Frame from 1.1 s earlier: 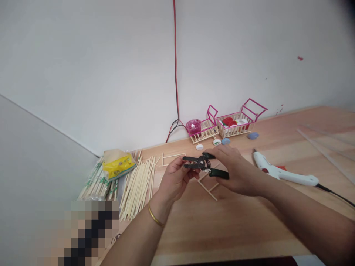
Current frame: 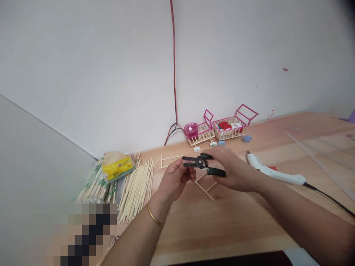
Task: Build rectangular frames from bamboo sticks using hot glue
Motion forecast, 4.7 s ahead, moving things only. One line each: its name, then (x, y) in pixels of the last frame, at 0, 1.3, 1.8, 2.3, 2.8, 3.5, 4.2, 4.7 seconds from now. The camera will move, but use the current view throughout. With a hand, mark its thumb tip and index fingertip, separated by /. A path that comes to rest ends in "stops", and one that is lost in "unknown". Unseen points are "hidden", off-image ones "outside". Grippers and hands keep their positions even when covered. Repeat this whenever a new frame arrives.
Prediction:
green-handled pruning shears: (201, 163) (211, 149) (292, 142) (286, 144) (279, 146) stops
short bamboo piece: hidden (187, 163) (191, 167) (199, 174) (209, 170) (219, 165) (221, 167) (222, 168)
long bamboo stick: (214, 185) (214, 185) (214, 185) (214, 185) (214, 185) (214, 185) (221, 176) (223, 177)
left hand: (188, 162)/(191, 168) (187, 161)/(189, 168) (192, 165)/(191, 162) (199, 169)/(196, 168) (218, 161)/(216, 162) (213, 169)/(214, 168) (222, 181)/(216, 166) (220, 179)/(217, 165)
right hand: (215, 171)/(203, 157) (219, 159)/(213, 143) (294, 146)/(307, 140) unknown

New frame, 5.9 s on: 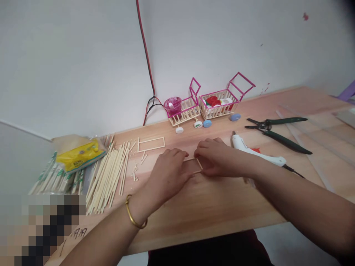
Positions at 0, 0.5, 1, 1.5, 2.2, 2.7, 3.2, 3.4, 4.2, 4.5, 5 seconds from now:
right hand: (203, 170)/(197, 161) (204, 162)/(197, 157) (198, 166)/(195, 167) (198, 167)/(196, 171) (198, 165)/(197, 170) (202, 162)/(200, 163) (200, 166)/(199, 167) (199, 164)/(199, 165) (195, 172)/(199, 165) (197, 162)/(199, 161) (200, 176)/(193, 162)

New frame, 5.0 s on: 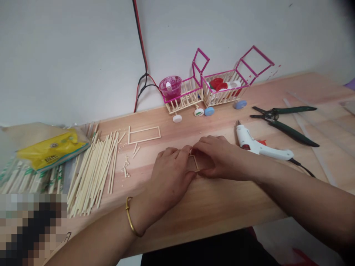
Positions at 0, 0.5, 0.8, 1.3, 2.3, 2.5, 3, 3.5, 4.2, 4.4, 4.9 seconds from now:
long bamboo stick: (190, 155) (189, 156) (178, 159) (178, 159) (180, 159) (178, 160) stops
long bamboo stick: (196, 171) (196, 171) (182, 175) stops
medium-length bamboo stick: hidden hidden (161, 183) (161, 183) (162, 188) (162, 189) (160, 179) (159, 179) (158, 178) stops
left hand: (192, 171)/(192, 151) (193, 172)/(192, 150) (173, 144)/(175, 137) (157, 149)/(157, 151) (170, 180)/(169, 166) (163, 177)/(162, 166) (164, 180)/(163, 165) (162, 180)/(160, 171) (157, 176)/(160, 169) stops
right hand: (200, 171)/(192, 155) (206, 171)/(194, 154) (211, 159)/(198, 151) (207, 160)/(196, 156) (202, 161)/(199, 163) (198, 162)/(200, 162) (194, 163)/(198, 161) (195, 162)/(198, 162) (196, 162)/(198, 162) (196, 161)/(198, 162) (200, 157)/(202, 160)

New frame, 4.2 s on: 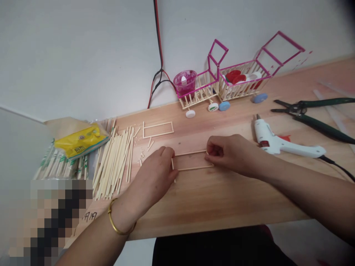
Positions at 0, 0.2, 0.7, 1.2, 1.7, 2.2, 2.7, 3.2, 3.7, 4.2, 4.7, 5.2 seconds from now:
short bamboo piece: (209, 157) (209, 157) (212, 160) (210, 157) (214, 162) (215, 163) (216, 165) (217, 167) (215, 163) stops
long bamboo stick: (190, 154) (189, 153) (190, 154) (191, 154) (191, 155) (190, 155) (190, 157) (191, 156) (196, 156) (203, 156) stops
long bamboo stick: (194, 168) (194, 168) (194, 169) (194, 167) (194, 170) (192, 170) (191, 170) (195, 171) (201, 171) (209, 172) stops
left hand: (171, 168)/(174, 162) (172, 168)/(174, 161) (171, 167)/(174, 160) (172, 167)/(175, 160) (168, 171)/(173, 164) (176, 174)/(174, 174) (174, 172)/(174, 174) (174, 170)/(173, 175) (194, 170)/(195, 173) (206, 170)/(202, 175) (205, 171)/(203, 177) (203, 170)/(203, 176)
right hand: (210, 156)/(212, 156) (210, 155)/(212, 156) (214, 151)/(217, 154) (214, 159)/(219, 165) (215, 160)/(219, 163) (211, 167)/(214, 170) (210, 167)/(214, 172) (221, 156)/(225, 161) (224, 165)/(229, 171) (218, 163)/(224, 167) (219, 163)/(224, 168) (215, 163)/(221, 168)

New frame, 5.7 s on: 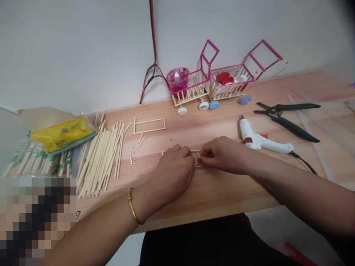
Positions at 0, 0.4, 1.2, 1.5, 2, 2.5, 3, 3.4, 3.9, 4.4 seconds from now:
left hand: (193, 165)/(190, 171) (193, 165)/(190, 171) (193, 164)/(190, 170) (193, 164)/(189, 170) (193, 163)/(195, 164) (195, 163)/(197, 161) (195, 164)/(197, 162) (195, 164)/(196, 164) stops
right hand: (202, 159)/(206, 164) (203, 159)/(206, 165) (210, 161)/(202, 148) (205, 164)/(198, 151) (205, 163)/(198, 153) (208, 156)/(199, 153) (207, 158)/(199, 153) (207, 158)/(200, 154) (209, 161)/(199, 154) (206, 162)/(201, 154)

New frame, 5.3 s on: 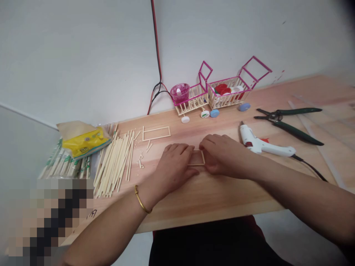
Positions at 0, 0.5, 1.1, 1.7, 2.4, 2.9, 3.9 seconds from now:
long bamboo stick: (195, 151) (197, 149) (196, 149) (195, 149) (193, 149) (182, 151) (178, 151)
long bamboo stick: (194, 165) (194, 163) (193, 163) (193, 165) (195, 162) (183, 163) (183, 163)
medium-length bamboo stick: hidden hidden hidden hidden hidden (166, 172) (164, 164)
left hand: (197, 172)/(195, 149) (203, 166)/(197, 151) (199, 166)/(196, 149) (201, 169)/(200, 151) (197, 166)/(193, 144) (182, 151)/(182, 140) (165, 155)/(167, 153)
right hand: (208, 162)/(203, 152) (206, 162)/(201, 152) (205, 151)/(205, 154) (200, 153)/(200, 156) (203, 145)/(202, 145) (203, 147)/(202, 149) (200, 146)/(199, 147)

